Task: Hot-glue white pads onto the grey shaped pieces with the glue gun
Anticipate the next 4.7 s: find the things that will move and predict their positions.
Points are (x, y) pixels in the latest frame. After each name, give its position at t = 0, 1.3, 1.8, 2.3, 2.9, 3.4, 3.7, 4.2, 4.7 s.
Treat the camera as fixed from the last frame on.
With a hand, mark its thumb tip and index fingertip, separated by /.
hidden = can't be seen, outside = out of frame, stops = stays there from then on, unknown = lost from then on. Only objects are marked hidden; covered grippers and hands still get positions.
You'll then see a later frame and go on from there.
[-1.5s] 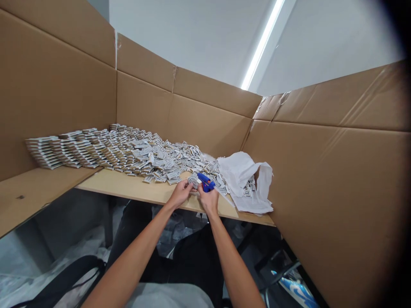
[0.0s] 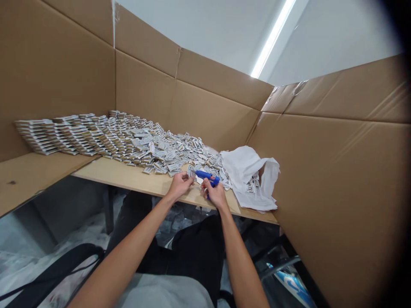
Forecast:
blue hot glue gun: (207, 177) (200, 179) (209, 174) (210, 178) (207, 179) (207, 179) (204, 181) (220, 173) (227, 175)
small stack of grey shaped pieces: (191, 173) (188, 175) (191, 173) (191, 179) (192, 180) (192, 180) (192, 180) (186, 175) (171, 138)
left hand: (198, 177)/(194, 179) (193, 177)/(191, 180) (195, 176)/(189, 177) (193, 175)/(191, 178) (193, 177)/(192, 178) (193, 177)/(193, 178) (193, 176)/(192, 177) (187, 172)/(185, 178) (169, 143)/(170, 142)
right hand: (205, 178)/(203, 187) (196, 181)/(196, 185) (203, 177)/(207, 180) (205, 182)/(209, 191) (203, 182)/(209, 191) (202, 182)/(205, 188) (199, 183)/(203, 188) (214, 174)/(212, 183) (222, 173)/(218, 180)

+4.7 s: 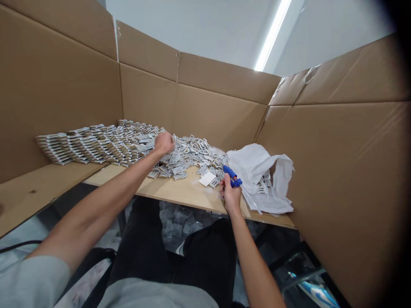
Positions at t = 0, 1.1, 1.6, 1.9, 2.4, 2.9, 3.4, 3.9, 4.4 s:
blue hot glue gun: (232, 176) (225, 182) (224, 177) (216, 177) (212, 181) (214, 177) (215, 178) (210, 178) (210, 177)
small stack of grey shaped pieces: hidden (197, 170) (196, 179) (197, 182) (195, 179) (194, 177) (200, 183) (199, 182) (196, 180)
left hand: (172, 147)/(172, 146) (201, 173)/(198, 172) (206, 180)/(200, 178) (206, 186)/(201, 181) (203, 180)/(198, 177) (203, 180)/(197, 177) (204, 186)/(202, 188) (205, 188)/(203, 184) (204, 182)/(196, 179)
right hand: (227, 174)/(223, 182) (223, 190)/(222, 187) (216, 184)/(218, 182) (209, 185)/(212, 182) (207, 186)/(208, 183) (207, 182)/(208, 181) (212, 183)/(212, 183) (206, 184)/(209, 183) (205, 181)/(209, 182)

